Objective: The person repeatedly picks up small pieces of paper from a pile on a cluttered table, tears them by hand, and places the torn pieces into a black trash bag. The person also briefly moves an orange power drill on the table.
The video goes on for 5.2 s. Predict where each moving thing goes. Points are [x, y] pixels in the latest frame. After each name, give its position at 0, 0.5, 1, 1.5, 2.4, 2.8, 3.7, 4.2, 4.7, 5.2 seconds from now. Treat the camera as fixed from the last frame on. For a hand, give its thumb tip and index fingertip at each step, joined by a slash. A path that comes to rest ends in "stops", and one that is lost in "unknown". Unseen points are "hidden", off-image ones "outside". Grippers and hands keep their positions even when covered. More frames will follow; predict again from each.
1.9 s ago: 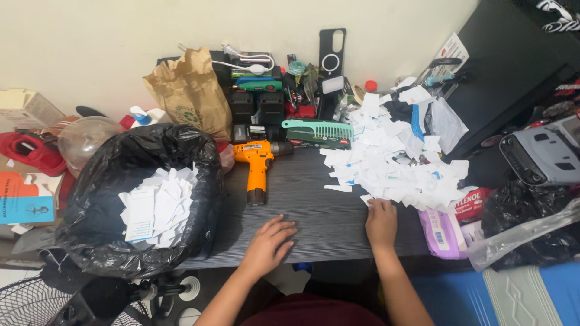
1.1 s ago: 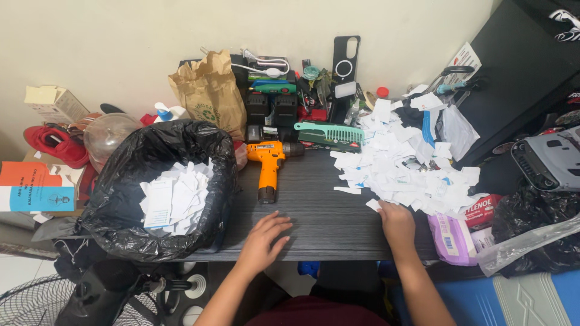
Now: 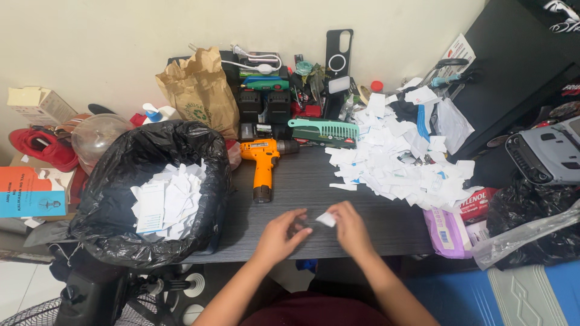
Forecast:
small white paper scrap: [326, 218] [277, 210] hidden hidden hidden hidden hidden hidden hidden hidden
small white paper scrap: hidden hidden hidden hidden [318, 191] [285, 213] hidden hidden hidden hidden
small white paper scrap: hidden hidden hidden hidden hidden hidden hidden [303, 224] [253, 210] hidden
left hand: [309, 231]/[305, 212] [273, 212]/[271, 207] [186, 204]/[171, 189] [256, 214]/[251, 200] [292, 223]/[289, 205] [277, 219]/[273, 216] [203, 216]/[191, 208] [298, 235]/[293, 216] [243, 224]/[239, 218] [193, 216]/[181, 209]
right hand: [337, 216]/[331, 212] [355, 192]/[356, 186] [369, 166]/[384, 151] [358, 182]/[364, 174] [325, 193]/[327, 188] [308, 211]/[309, 204] [365, 183]/[359, 178] [310, 222]/[308, 215] [326, 197]/[327, 187] [326, 190]/[326, 184]

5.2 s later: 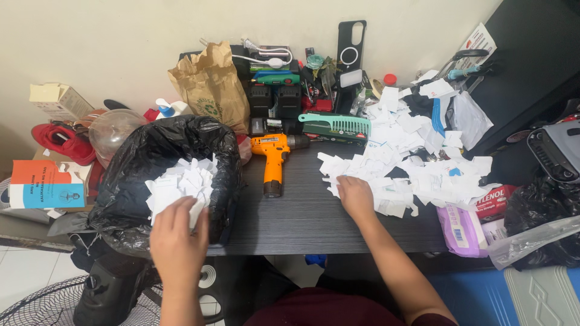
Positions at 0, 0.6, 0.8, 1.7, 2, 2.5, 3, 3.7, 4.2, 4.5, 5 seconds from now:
small white paper scrap: hidden hidden hidden hidden [368, 185] [337, 202] [297, 210] hidden hidden hidden hidden
small white paper scrap: hidden hidden hidden hidden hidden hidden hidden hidden [363, 186] [328, 198] [292, 187]
left hand: [205, 209]/[194, 202] [301, 228]/[296, 213] [305, 229]/[302, 224] [193, 208]/[182, 201] [219, 211]/[211, 203] [309, 228]/[303, 207] [281, 218]/[281, 211] [186, 207]/[176, 202] [263, 218]/[257, 208] [316, 218]/[307, 192] [280, 197]/[281, 191]
right hand: [338, 186]/[338, 179] [316, 215]/[311, 210] [313, 226]/[312, 221] [363, 200]/[365, 191] [374, 189]/[375, 186] [352, 198]/[348, 197] [341, 199]/[343, 190] [369, 191]/[371, 187] [373, 183]/[374, 182] [338, 193]/[338, 192] [336, 187]/[338, 183]

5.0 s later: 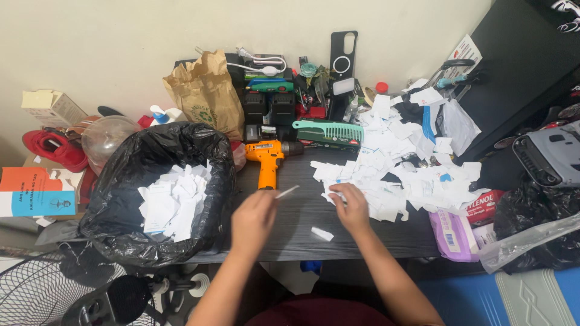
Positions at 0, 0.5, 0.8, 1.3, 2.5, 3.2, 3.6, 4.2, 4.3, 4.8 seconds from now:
small white paper scrap: [287, 192] [150, 191] hidden hidden hidden hidden hidden hidden hidden hidden
long white paper scrap: hidden hidden hidden hidden hidden [346, 183] [308, 219] [263, 196] [226, 188] hidden
left hand: [275, 201]/[276, 196] [150, 203]/[146, 203] [173, 206]/[158, 199] [291, 240]/[286, 223] [174, 211]/[159, 205] [282, 228]/[277, 210] [301, 224]/[299, 206] [247, 216]/[245, 210] [214, 211]/[212, 210] [203, 212]/[189, 201]
right hand: [330, 192]/[332, 188] [333, 220]/[336, 213] [316, 250]/[321, 234] [307, 248]/[314, 237] [356, 185]/[364, 188] [354, 186]/[349, 185] [335, 211]/[327, 212] [367, 203]/[372, 189] [374, 204]/[382, 188] [381, 195]/[383, 190]

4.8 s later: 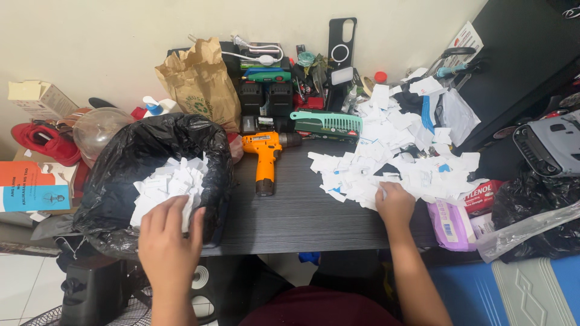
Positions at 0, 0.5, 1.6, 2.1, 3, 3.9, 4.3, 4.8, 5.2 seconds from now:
small white paper scrap: hidden [371, 176] [200, 193] hidden hidden hidden hidden hidden hidden
small white paper scrap: hidden hidden hidden hidden [353, 171] [298, 224] hidden hidden hidden
left hand: [200, 209]/[185, 198] [265, 222]/[259, 209] [192, 205]/[186, 207] [200, 207]/[187, 199] [270, 221]/[266, 213] [294, 226]/[290, 224] [190, 206]/[187, 207] [219, 211]/[209, 202] [295, 230]/[290, 210]
right hand: [380, 188]/[382, 183] [381, 178]/[378, 172] [351, 182]/[353, 174] [351, 174]/[355, 165] [351, 174]/[355, 168] [306, 223]/[303, 208] [350, 186]/[350, 169] [357, 175]/[352, 169] [314, 209]/[313, 205]

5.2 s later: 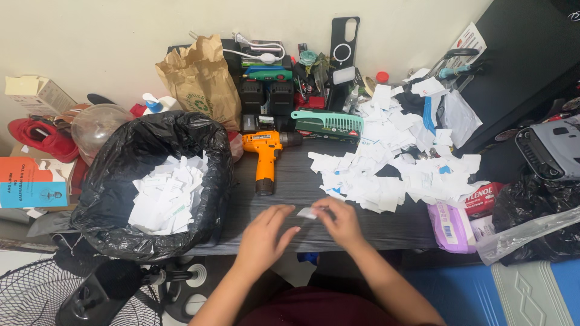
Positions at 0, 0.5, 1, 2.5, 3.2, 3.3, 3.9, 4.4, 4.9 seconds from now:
small white paper scrap: [307, 213] [276, 210] hidden hidden hidden hidden hidden hidden hidden
small white paper scrap: hidden hidden [320, 161] [320, 161] [320, 162] [320, 162] [292, 211] [272, 205] hidden
left hand: [297, 230]/[291, 210] [263, 218]/[262, 213] [181, 208]/[171, 200] [183, 207]/[176, 204] [247, 222]/[242, 212] [261, 227]/[257, 216] [294, 221]/[285, 206] [272, 214]/[269, 204] [185, 205]/[178, 196]
right hand: [315, 209]/[314, 205] [323, 186]/[326, 177] [331, 171]/[336, 156] [323, 170]/[330, 158] [319, 169]/[326, 160] [320, 169]/[326, 162] [297, 216]/[298, 206] [302, 195]/[304, 182] [330, 167]/[331, 157]

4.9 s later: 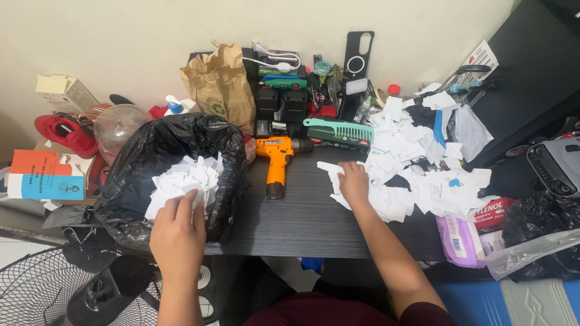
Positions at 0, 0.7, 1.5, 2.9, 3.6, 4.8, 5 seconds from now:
white paper strip: [330, 168] [305, 215] hidden hidden hidden hidden hidden
small white paper scrap: hidden hidden [355, 171] [308, 222] hidden hidden hidden
small white paper scrap: hidden hidden hidden hidden hidden [294, 212] [248, 192]
left hand: [201, 202]/[195, 193] [300, 227]/[302, 210] [203, 198]/[199, 188] [301, 227]/[299, 224] [193, 200]/[184, 194] [289, 216]/[285, 214] [242, 198]/[239, 198]
right hand: [339, 175]/[340, 165] [316, 222]/[309, 218] [352, 178]/[357, 164] [321, 217]/[317, 213] [352, 192]/[357, 185] [323, 217]/[323, 213] [328, 224]/[329, 217]

